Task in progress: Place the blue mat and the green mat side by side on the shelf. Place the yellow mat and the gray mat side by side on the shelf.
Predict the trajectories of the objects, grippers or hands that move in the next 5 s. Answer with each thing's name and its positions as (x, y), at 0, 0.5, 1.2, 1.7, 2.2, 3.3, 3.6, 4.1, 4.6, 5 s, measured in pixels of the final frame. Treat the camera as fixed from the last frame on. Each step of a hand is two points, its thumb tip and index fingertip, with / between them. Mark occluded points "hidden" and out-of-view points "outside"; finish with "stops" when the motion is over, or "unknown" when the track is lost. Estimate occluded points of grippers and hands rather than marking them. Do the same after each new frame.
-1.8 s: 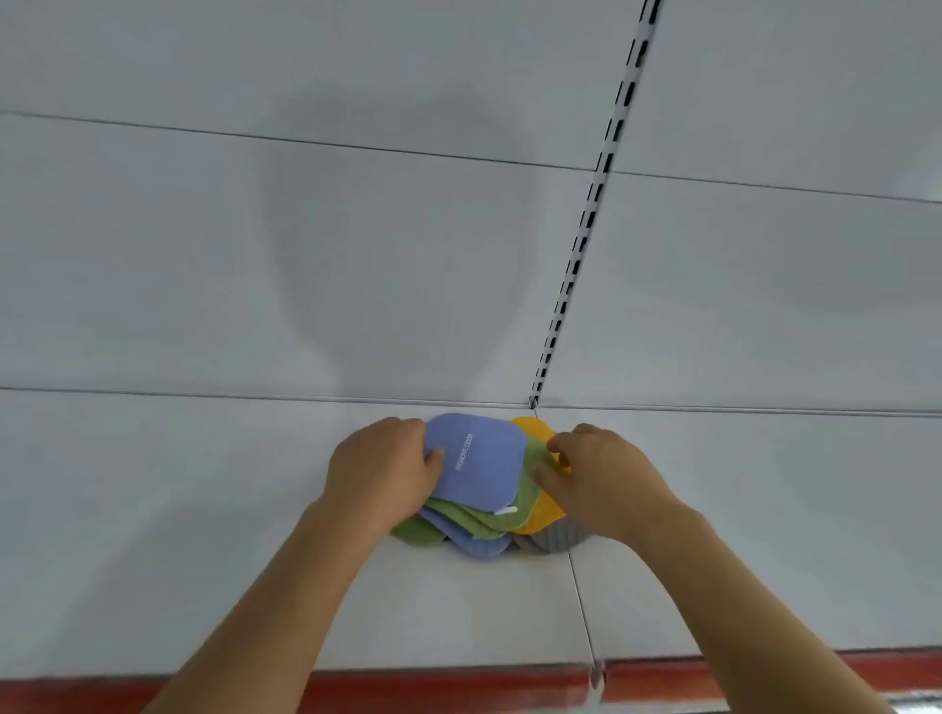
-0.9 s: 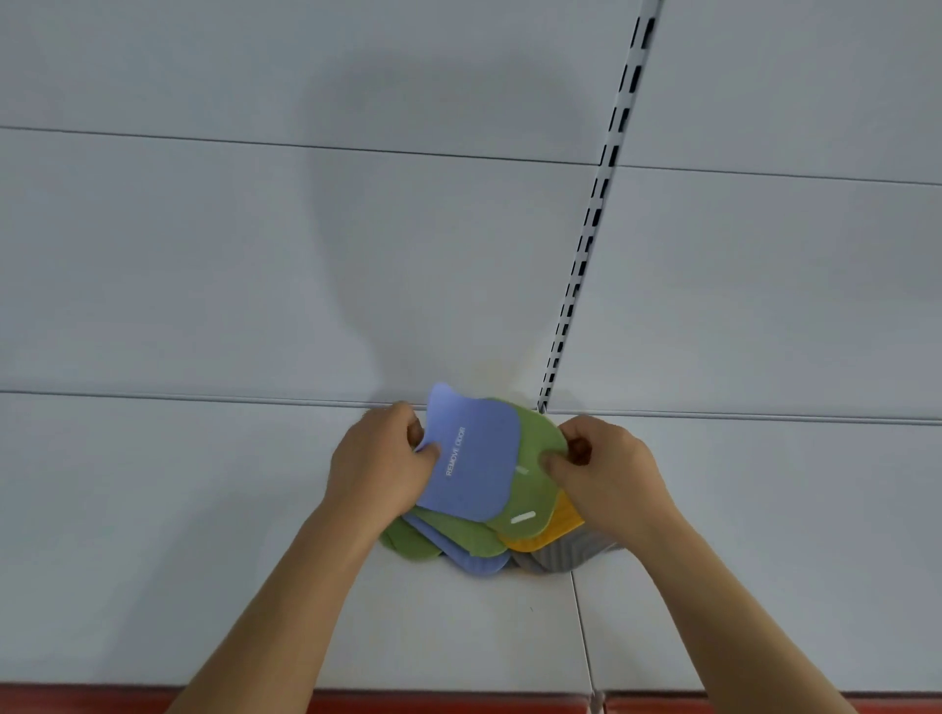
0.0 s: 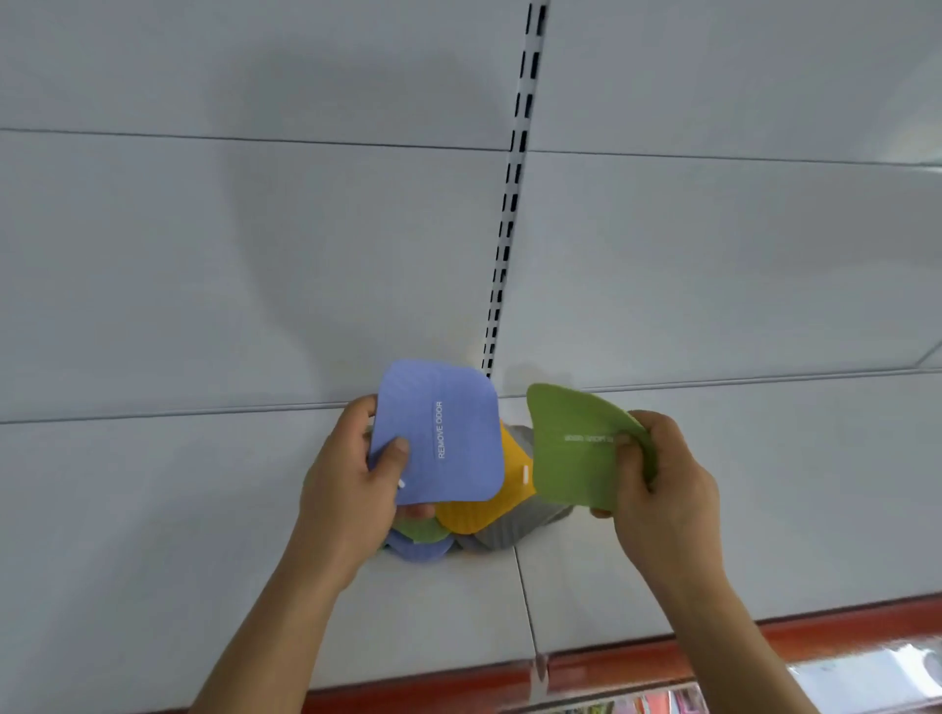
blue silicone mat: (437, 433) (793, 501) outside outside outside outside outside stops
green silicone mat: (589, 448) outside outside outside outside outside outside outside outside hidden
left hand: (402, 436)/(405, 406) (755, 501)/(789, 468) outside outside outside outside outside outside outside (914, 684)/(845, 670)
right hand: (633, 448)/(616, 436) outside outside outside outside outside outside outside outside (917, 619)/(871, 593)

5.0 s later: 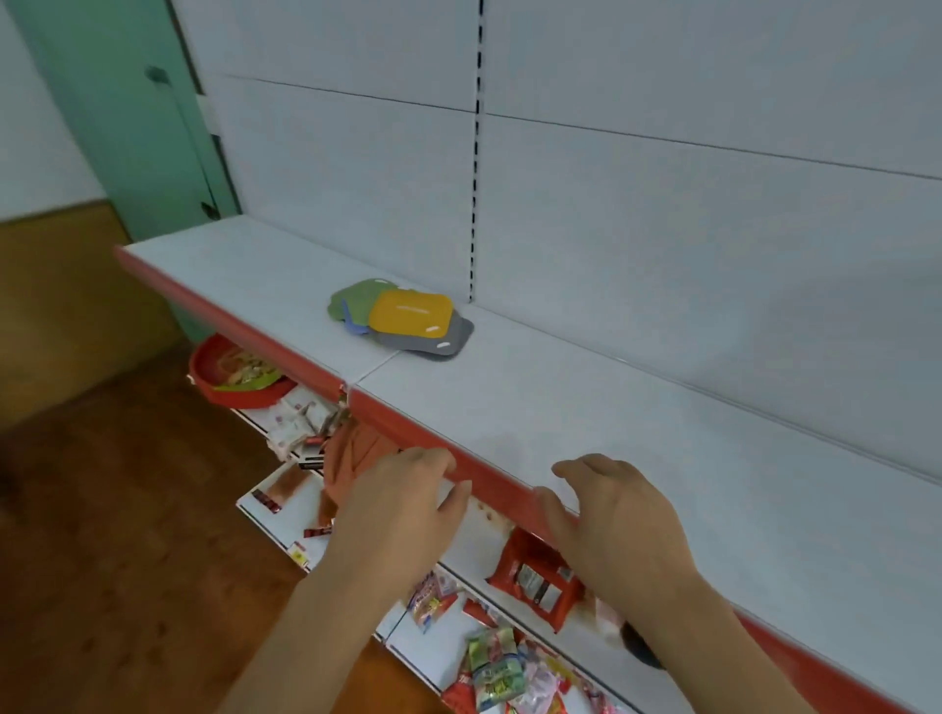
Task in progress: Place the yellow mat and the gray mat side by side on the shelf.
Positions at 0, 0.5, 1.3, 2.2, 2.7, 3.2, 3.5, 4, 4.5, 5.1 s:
yellow silicone mat: (411, 312) (411, 312) (420, 320) (372, 297) (368, 295) (377, 283) (403, 303) (582, 474) outside outside
gray silicone mat: (434, 337) (434, 337) (434, 337) (428, 344) (404, 326) (424, 329) (462, 349) (709, 609) outside outside
left hand: (472, 476)/(458, 466) (384, 342)/(376, 335) (409, 307)/(424, 279) (357, 282)/(368, 271) (346, 295)/(364, 271) (365, 271)/(372, 258) (396, 285)/(407, 272) (571, 427)/(589, 413) outside outside
right hand: (543, 490)/(556, 489) (436, 377)/(454, 378) (427, 343)/(433, 357) (407, 327)/(467, 328) (418, 327)/(418, 310) (448, 336)/(439, 332) (489, 364)/(481, 349) (766, 646)/(758, 647) outside unknown

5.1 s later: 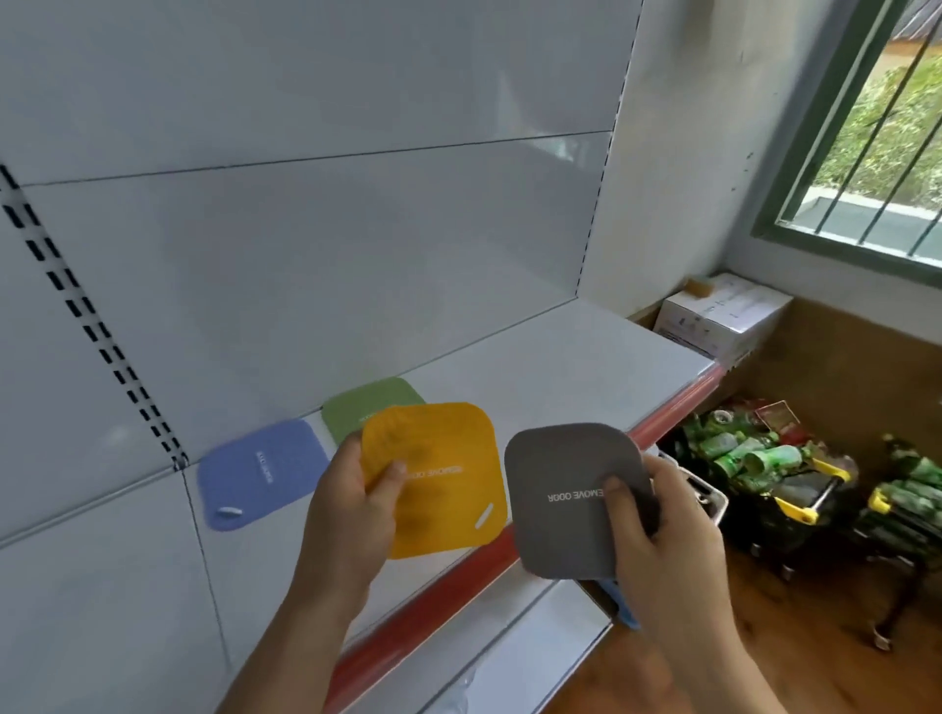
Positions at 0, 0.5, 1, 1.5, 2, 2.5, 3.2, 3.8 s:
yellow silicone mat: (434, 478) (484, 405) (472, 376) (473, 365) (471, 375) (469, 376) (481, 367) (481, 367)
gray silicone mat: (578, 499) (617, 376) (576, 332) (558, 320) (533, 331) (532, 339) (543, 335) (543, 335)
left hand: (399, 452)/(393, 422) (455, 406)/(448, 384) (448, 380)/(429, 364) (462, 373)/(418, 332) (477, 379)/(445, 379) (477, 380)/(446, 383) (488, 376)/(455, 387) (444, 508)/(403, 528)
right hand: (613, 485)/(609, 469) (628, 366)/(622, 355) (586, 326)/(581, 319) (563, 313)/(560, 314) (541, 324)/(535, 318) (542, 335)/(545, 320) (549, 342)/(553, 340) (487, 487)/(475, 475)

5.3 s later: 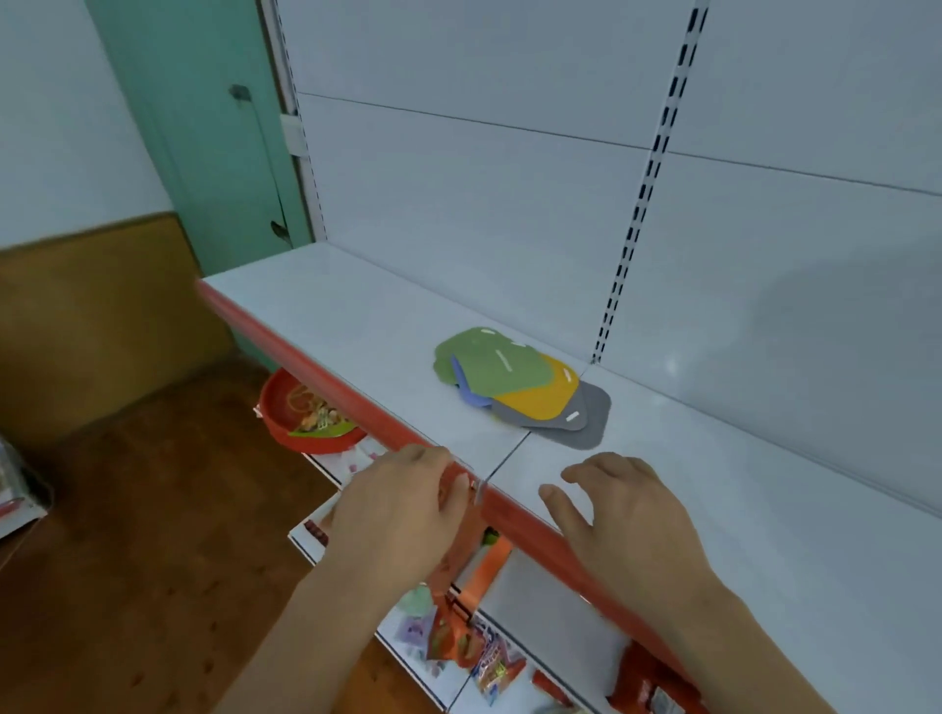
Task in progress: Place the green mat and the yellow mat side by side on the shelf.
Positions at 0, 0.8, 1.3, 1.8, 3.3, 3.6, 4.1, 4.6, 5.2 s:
green silicone mat: (497, 362) (503, 361) (504, 362) (472, 334) (749, 569) outside hidden hidden outside
yellow silicone mat: (543, 392) (543, 392) (543, 392) (541, 394) outside outside hidden hidden hidden
left hand: (464, 472)/(454, 470) (512, 367)/(494, 347) (510, 350)/(528, 335) (475, 326)/(480, 323) (769, 547)/(765, 543) outside outside unknown
right hand: (554, 495)/(572, 493) (535, 400)/(546, 416) (536, 404)/(552, 412) (529, 399)/(577, 366) outside unknown

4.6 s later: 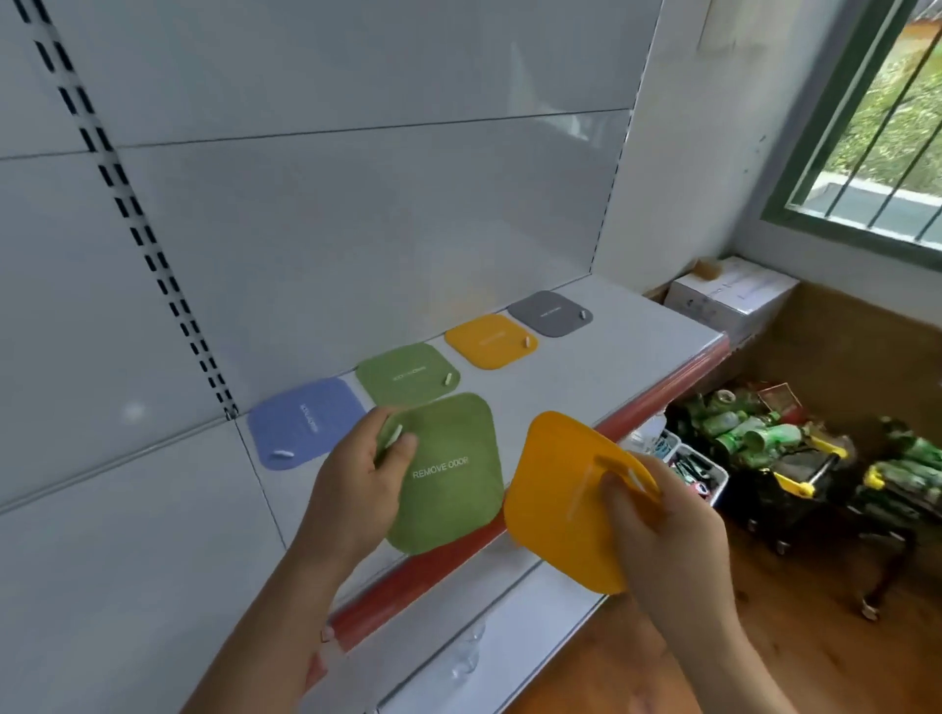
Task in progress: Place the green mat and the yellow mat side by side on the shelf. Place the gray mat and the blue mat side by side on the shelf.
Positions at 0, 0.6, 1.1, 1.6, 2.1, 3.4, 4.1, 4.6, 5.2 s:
green silicone mat: (440, 471) (427, 376) (409, 380) (420, 372) stops
yellow silicone mat: (578, 501) (564, 387) (541, 354) (504, 319) (487, 346) hidden hidden hidden hidden
left hand: (409, 433)/(421, 421) (394, 357)/(400, 351) (383, 368)/(375, 348) (422, 381)/(406, 365) (444, 385)/(431, 381) outside unknown
right hand: (613, 484)/(600, 466) (583, 366)/(572, 364) (552, 338)/(545, 335) (520, 310)/(518, 311) (503, 337)/(503, 319) outside unknown

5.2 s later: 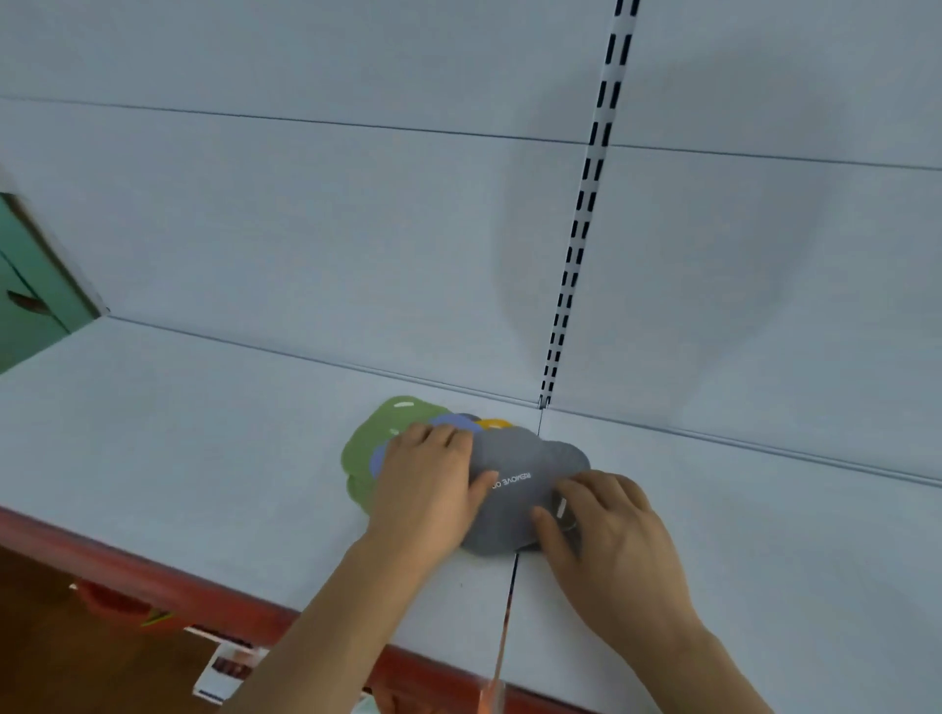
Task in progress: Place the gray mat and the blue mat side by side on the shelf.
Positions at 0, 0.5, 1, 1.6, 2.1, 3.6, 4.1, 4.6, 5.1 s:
gray silicone mat: (515, 486) (435, 419) (349, 434) (380, 404) (611, 526) outside outside outside outside
blue silicone mat: (446, 427) (446, 427) (402, 470) (406, 434) outside hidden outside outside hidden
left hand: (486, 489)/(456, 461) (410, 413)/(405, 412) (321, 433)/(346, 412) (352, 410)/(361, 386) (564, 492)/(583, 481) outside outside outside outside
right hand: (547, 518)/(566, 515) (529, 472)/(537, 461) (477, 482)/(506, 464) (540, 462)/(526, 454) outside outside outside outside outside

